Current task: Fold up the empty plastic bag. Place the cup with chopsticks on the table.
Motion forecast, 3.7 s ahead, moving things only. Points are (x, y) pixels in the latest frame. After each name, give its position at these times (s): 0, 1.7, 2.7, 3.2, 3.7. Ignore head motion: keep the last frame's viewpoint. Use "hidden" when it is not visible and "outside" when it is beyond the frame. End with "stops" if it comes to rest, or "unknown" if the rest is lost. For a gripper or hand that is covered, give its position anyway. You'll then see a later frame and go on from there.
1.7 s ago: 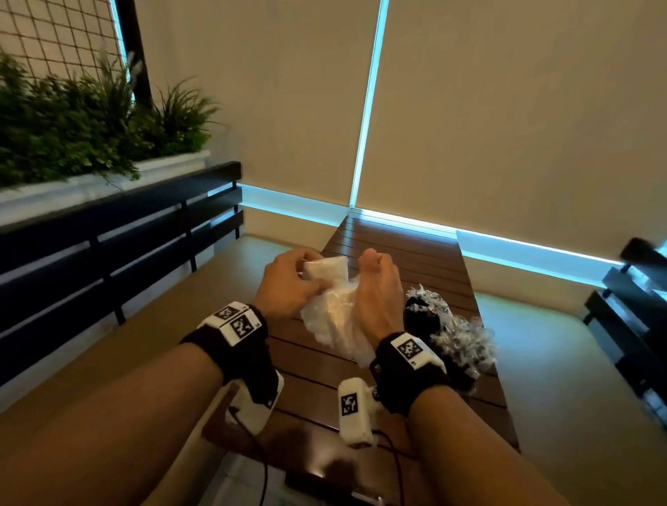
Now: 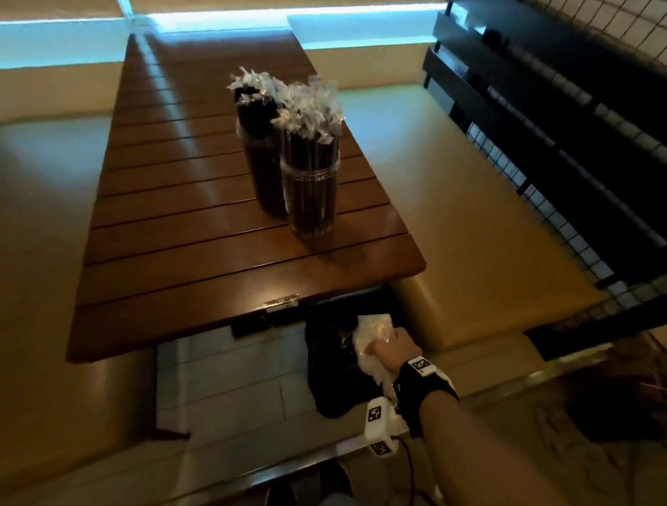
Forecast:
clear cup of taller wrapped chopsticks: (310, 167) hidden (288, 127) (243, 100) (240, 84)
dark cup of shorter wrapped chopsticks: (262, 144) (262, 144) (218, 120) (179, 101) (182, 87)

